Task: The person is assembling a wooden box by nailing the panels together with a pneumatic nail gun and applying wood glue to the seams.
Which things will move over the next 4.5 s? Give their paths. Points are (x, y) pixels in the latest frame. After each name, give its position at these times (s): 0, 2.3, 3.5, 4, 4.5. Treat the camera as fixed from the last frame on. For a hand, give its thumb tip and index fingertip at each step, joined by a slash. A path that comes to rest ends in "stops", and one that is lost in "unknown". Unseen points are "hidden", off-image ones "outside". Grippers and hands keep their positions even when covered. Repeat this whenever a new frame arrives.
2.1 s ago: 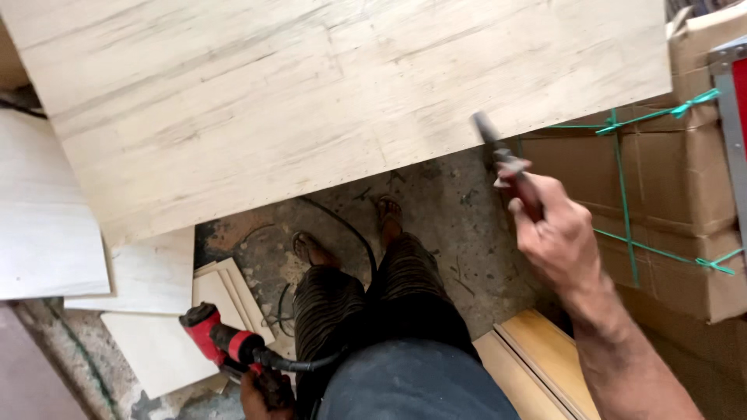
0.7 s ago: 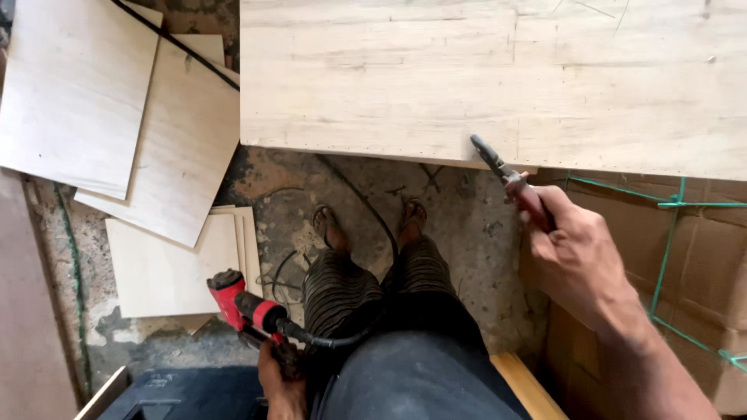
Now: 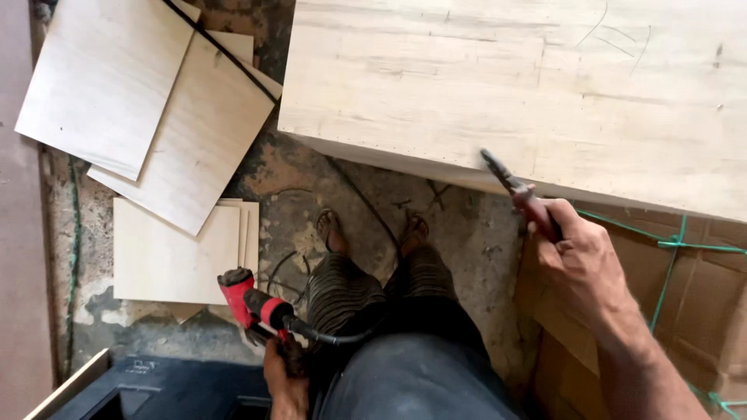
red pneumatic nail gun: (257, 308) (296, 242) (243, 295) (214, 262) (248, 247)
pliers with dark red handles: (522, 196) outside hidden hidden hidden
left hand: (277, 337)/(279, 339) (324, 283)/(326, 281) (275, 326)/(266, 326) (342, 305)/(328, 317) (341, 286)/(327, 289)
right hand: (538, 228)/(531, 213) (659, 297)/(663, 308) (292, 269)/(292, 269) (238, 253)/(240, 254) (288, 234)/(286, 231)

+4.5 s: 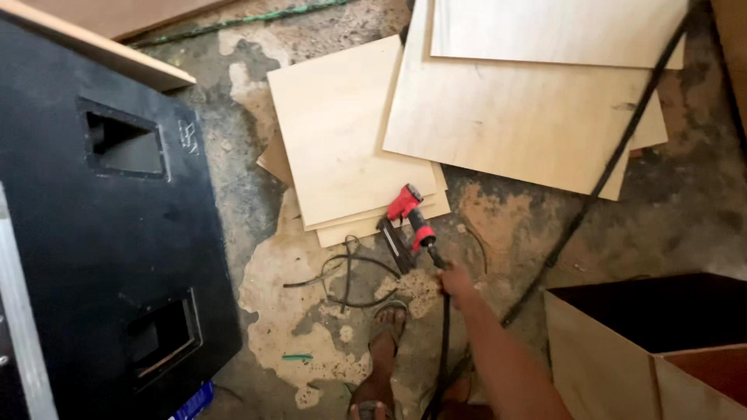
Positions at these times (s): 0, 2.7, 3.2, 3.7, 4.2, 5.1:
red pneumatic nail gun: (407, 225) hidden hidden (552, 390) stops
open-ended plywood box: (654, 348) outside outside outside outside outside
right hand: (441, 269)/(439, 262) outside outside outside outside outside

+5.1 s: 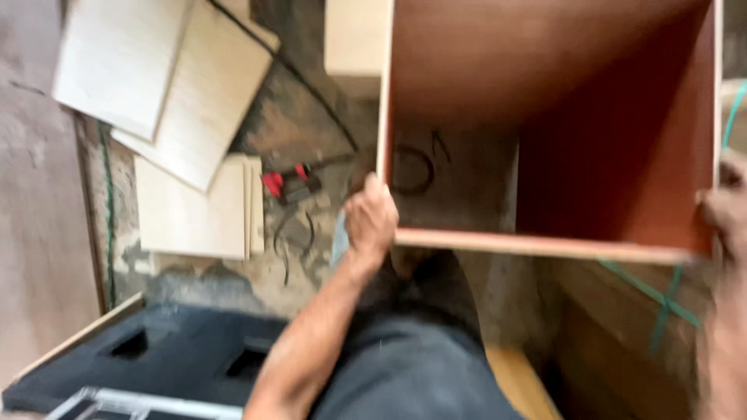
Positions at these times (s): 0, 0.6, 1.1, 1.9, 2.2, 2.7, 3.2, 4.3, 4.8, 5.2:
open-ended plywood box: (549, 123) (551, 117) (536, 145) (477, 108) (492, 108) (496, 86) (462, 141) (435, 90) stops
left hand: (382, 191)/(379, 192) (377, 184)/(373, 184) (359, 186)/(358, 166) (333, 179)/(325, 166) (329, 150)/(323, 146) (323, 117)/(318, 115) (324, 185)/(318, 165) unknown
right hand: (697, 202)/(692, 167) (676, 186)/(688, 192) (668, 228)/(679, 239) (609, 201)/(615, 195) (613, 174)/(621, 179) (622, 145)/(631, 157) (579, 207)/(590, 211) (659, 171)/(668, 171) unknown

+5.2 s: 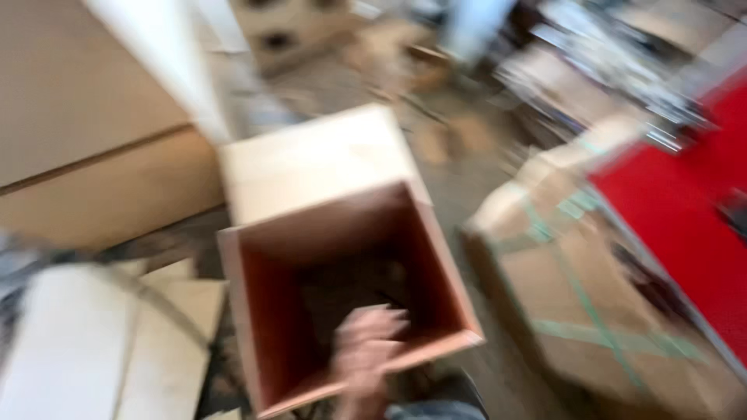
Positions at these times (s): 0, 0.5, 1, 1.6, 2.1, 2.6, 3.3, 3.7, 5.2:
white glue pouch: hidden outside (306, 368) (260, 270) (253, 258) (252, 257) (270, 252) (289, 249) (294, 245)
left hand: (375, 344)/(387, 322) outside/(327, 407) (300, 385)/(286, 364) (230, 258)/(243, 260) (225, 243)/(240, 254) (227, 245)/(242, 255) (248, 239)/(259, 246) (266, 233)/(277, 241) (274, 232)/(284, 239)

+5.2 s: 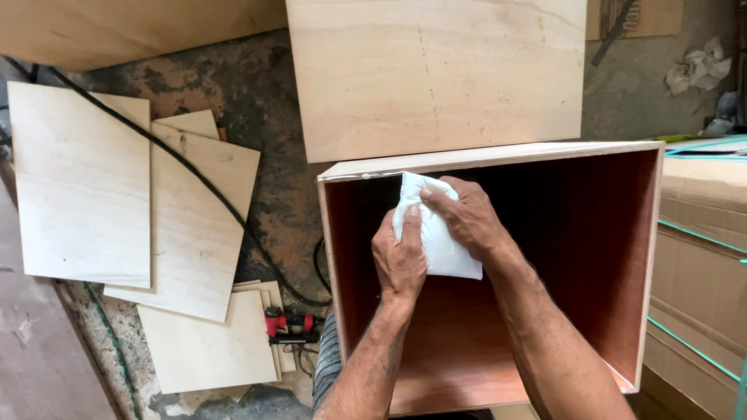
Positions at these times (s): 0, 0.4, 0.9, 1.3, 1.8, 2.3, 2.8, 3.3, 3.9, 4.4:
white glue pouch: (438, 228) (463, 227) (491, 227) (507, 225) (528, 224) (551, 223) (570, 221) (557, 221) (559, 224) (541, 221)
left hand: (416, 207)/(420, 209) (444, 204)/(446, 208) (478, 203)/(478, 209) (497, 201)/(494, 206) (523, 197)/(518, 204) (549, 194)/(543, 203) (577, 192)/(567, 200) (556, 196)/(547, 201) (556, 194)/(547, 201) (534, 194)/(526, 202)
right hand: (418, 192)/(425, 206) (445, 191)/(450, 204) (477, 191)/(479, 203) (496, 189)/(495, 202) (517, 186)/(515, 198) (540, 186)/(538, 198) (560, 185)/(557, 195) (544, 187)/(542, 199) (552, 183)/(549, 196) (533, 182)/(531, 196)

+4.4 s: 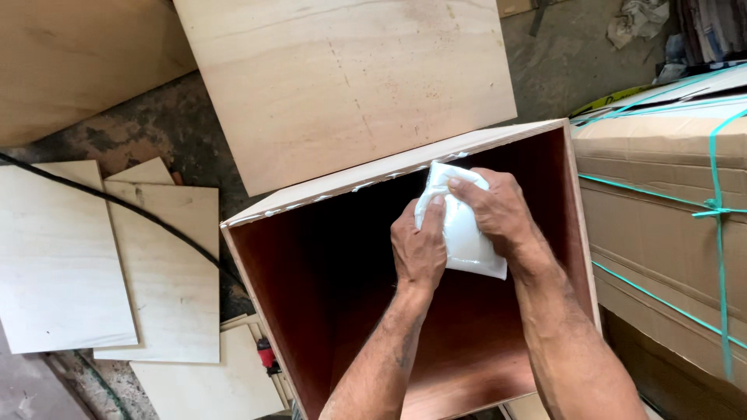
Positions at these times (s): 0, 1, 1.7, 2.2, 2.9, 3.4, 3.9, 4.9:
white glue pouch: (461, 222) (563, 194) (537, 199) (507, 211) (525, 218) (587, 190) (594, 193) (593, 233)
left hand: (441, 198)/(443, 205) (559, 156)/(551, 165) (525, 168)/(521, 175) (494, 184)/(493, 188) (513, 192)/(506, 195) (578, 160)/(568, 164) (580, 164)/(570, 167) (583, 210)/(574, 209)
right hand: (448, 182)/(452, 196) (565, 153)/(566, 160) (538, 159)/(541, 166) (503, 169)/(505, 178) (515, 179)/(517, 185) (570, 143)/(573, 143) (575, 151)/(576, 149) (580, 196)/(579, 197)

